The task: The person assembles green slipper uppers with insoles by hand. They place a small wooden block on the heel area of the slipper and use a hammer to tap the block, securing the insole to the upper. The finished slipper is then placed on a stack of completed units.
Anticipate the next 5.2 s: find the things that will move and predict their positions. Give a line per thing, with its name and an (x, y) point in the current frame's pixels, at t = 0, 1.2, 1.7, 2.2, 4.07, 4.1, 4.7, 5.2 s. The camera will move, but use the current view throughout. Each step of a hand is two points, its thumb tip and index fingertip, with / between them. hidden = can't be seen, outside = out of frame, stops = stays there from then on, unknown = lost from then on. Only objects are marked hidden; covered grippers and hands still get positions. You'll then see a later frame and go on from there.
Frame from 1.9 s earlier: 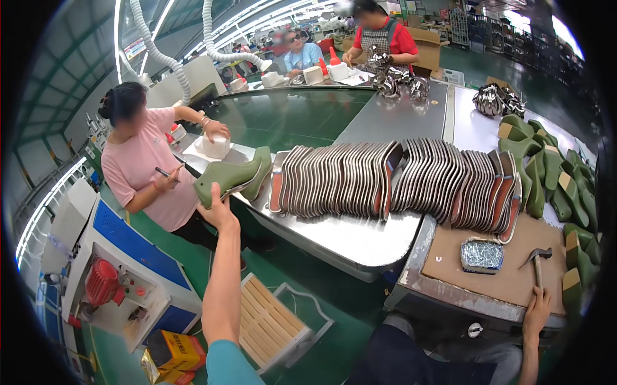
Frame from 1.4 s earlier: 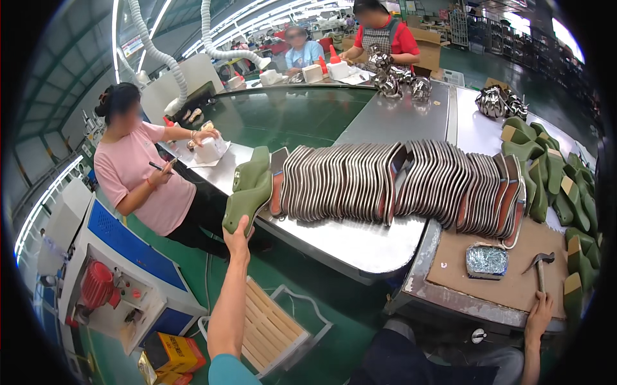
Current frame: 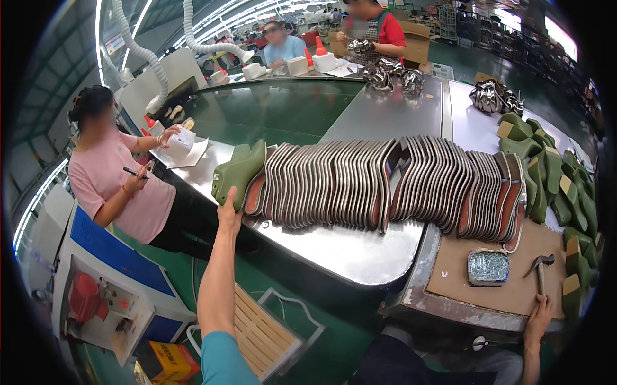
green shoe last: (241, 173) (244, 170) (250, 164) (241, 171) stops
orange and grey insole: (255, 190) (255, 190) (266, 180) (259, 177) (259, 183) stops
left hand: (234, 188)/(231, 182) (235, 182)/(240, 178) (259, 178)/(252, 181) (261, 185)/(256, 185) (235, 216)/(232, 207) (234, 212)/(231, 203) (239, 180)/(229, 181) (232, 203)/(225, 203)

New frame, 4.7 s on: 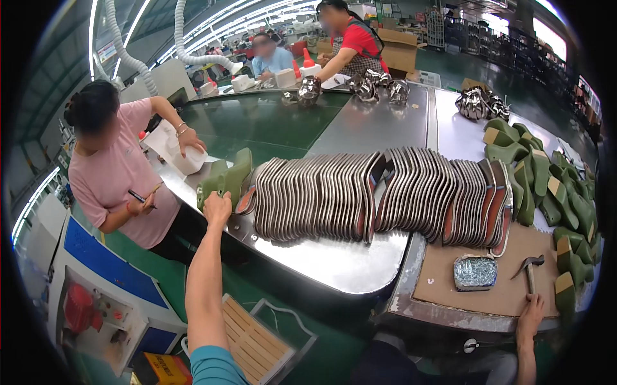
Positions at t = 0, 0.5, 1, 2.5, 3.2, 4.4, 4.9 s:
green shoe last: (211, 183) (211, 183) (211, 182) (322, 344) (212, 194) (216, 188) (216, 188)
hammer with wooden handle: (530, 278) (529, 275) (528, 276) (402, 372) (536, 299) (535, 290) (534, 288)
orange and grey insole: (248, 197) (248, 197) (248, 197) (248, 197) (248, 197) (253, 167) (341, 172)
left hand: (228, 194)/(218, 195) (221, 216)/(214, 216) (238, 219)/(216, 183) (322, 324)/(333, 326) (234, 218)/(198, 198) (246, 187)/(239, 173) (329, 205)/(315, 201)
right hand: (530, 304)/(530, 299) (529, 302)/(530, 295) (527, 302)/(528, 296) outside (532, 322)/(539, 306) (530, 316)/(534, 302) (525, 315)/(529, 305)

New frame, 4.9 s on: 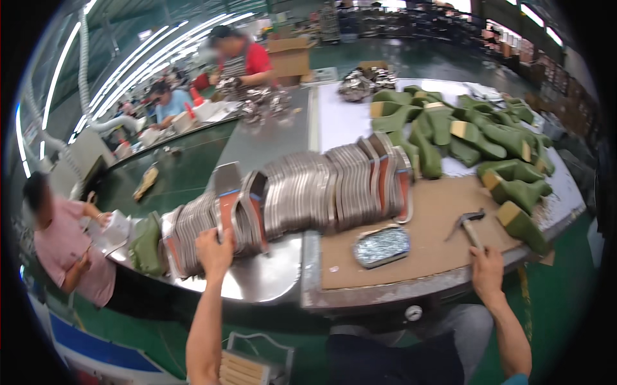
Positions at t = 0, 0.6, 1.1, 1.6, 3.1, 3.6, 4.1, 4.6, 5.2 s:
hammer with wooden handle: (472, 234) (473, 234) (469, 235) (470, 247) stops
green shoe last: (522, 226) (522, 226) (522, 226) (522, 226) (521, 229) (474, 206) stops
green shoe last: (513, 193) (513, 193) (513, 193) (513, 193) (513, 193) (501, 191) (504, 214) (425, 277) (374, 309)
orange and grey insole: hidden (170, 243) (169, 243) (183, 234) (422, 181) (424, 178) (393, 264) (416, 239) (363, 291)
left hand: (228, 232)/(218, 232) (182, 241)/(178, 248) (181, 248)/(176, 239) (185, 247)/(183, 243) (417, 184)/(432, 194) (433, 215)/(422, 199) (406, 273)/(394, 253) (393, 264)/(416, 252) (334, 287)/(307, 267)
right hand: (477, 260)/(476, 250) (480, 262)/(479, 252) (477, 264)/(476, 252) (423, 210)/(423, 211) (523, 248)/(532, 228) (501, 206)/(511, 186) (508, 230)/(519, 212) (440, 305)/(436, 269) (405, 312)/(403, 291)

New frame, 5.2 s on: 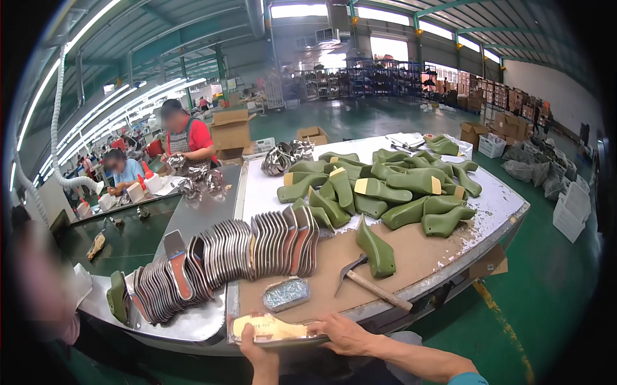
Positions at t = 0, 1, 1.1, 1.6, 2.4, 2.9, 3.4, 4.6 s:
hammer with wooden handle: (369, 285) (369, 285) (369, 285) (369, 285) (369, 285) (369, 285) (369, 285) (348, 307)
green shoe last: (280, 341) (281, 365) (282, 363) (284, 345) (276, 357) (281, 351) (293, 349) (310, 343)
orange and grey insole: (275, 329) (276, 357) (278, 353) (281, 336) (274, 350) (278, 348) (293, 347) (305, 342)
left hand: (248, 325)/(230, 313) (242, 358)/(240, 346) (246, 356)/(234, 342) (249, 337)/(233, 325) (275, 296)/(272, 294) (282, 310)/(281, 316) (279, 331)/(279, 333) (285, 337)/(285, 335)
right hand: (321, 346)/(309, 327) (325, 353)/(305, 347) (328, 352)/(310, 343) (330, 349)/(318, 332) (319, 355)/(302, 344) (315, 354)/(299, 342) (320, 339)/(318, 319) (361, 334)/(362, 309)

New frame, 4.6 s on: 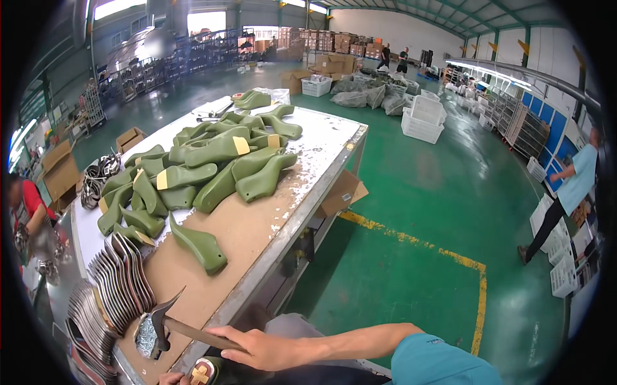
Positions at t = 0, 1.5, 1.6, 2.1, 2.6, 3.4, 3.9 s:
hammer with wooden handle: (191, 332) (216, 334) (218, 334) (219, 329) (229, 347) (221, 363) (217, 354)
green shoe last: (203, 372) outside outside outside outside stops
orange and grey insole: (202, 372) outside stops
left hand: (183, 378)/(181, 375) (208, 368)/(205, 365) (208, 369)/(205, 364) outside/(190, 364) outside/(194, 367) stops
right hand: (225, 351)/(209, 325) (266, 352)/(235, 337) (270, 357)/(239, 345) (267, 352)/(238, 333) (276, 357)/(247, 345) (270, 354)/(236, 350) (264, 353)/(228, 354)

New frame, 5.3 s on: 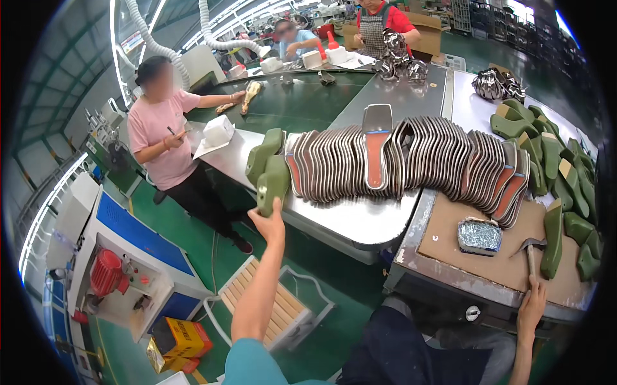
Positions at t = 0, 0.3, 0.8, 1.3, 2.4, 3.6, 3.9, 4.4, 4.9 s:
green shoe last: (552, 239) (552, 239) (552, 239) (552, 239) (551, 242) (484, 290) (439, 301) (439, 295) (441, 294)
green shoe last: (273, 183) (268, 173) (279, 164) (295, 157) stops
orange and grey insole: (293, 170) (293, 170) (293, 170) (287, 158) (349, 140) stops
orange and grey insole: hidden hidden hidden hidden (323, 143) (496, 265) (445, 287) (448, 281) (451, 280)
left hand: (265, 194)/(255, 206) (264, 188)/(255, 195) (281, 173)/(275, 168) (294, 176)/(288, 175) (341, 160)/(333, 146) (489, 257)/(491, 214) (418, 280)/(411, 251) (462, 232)/(461, 222) (462, 225)/(460, 220)
right hand: (531, 292)/(534, 277) (532, 290)/(534, 274) (530, 292)/(533, 276) (527, 294)/(529, 280) (541, 269)/(559, 255) (483, 325)/(513, 296) (461, 323)/(473, 300) stops

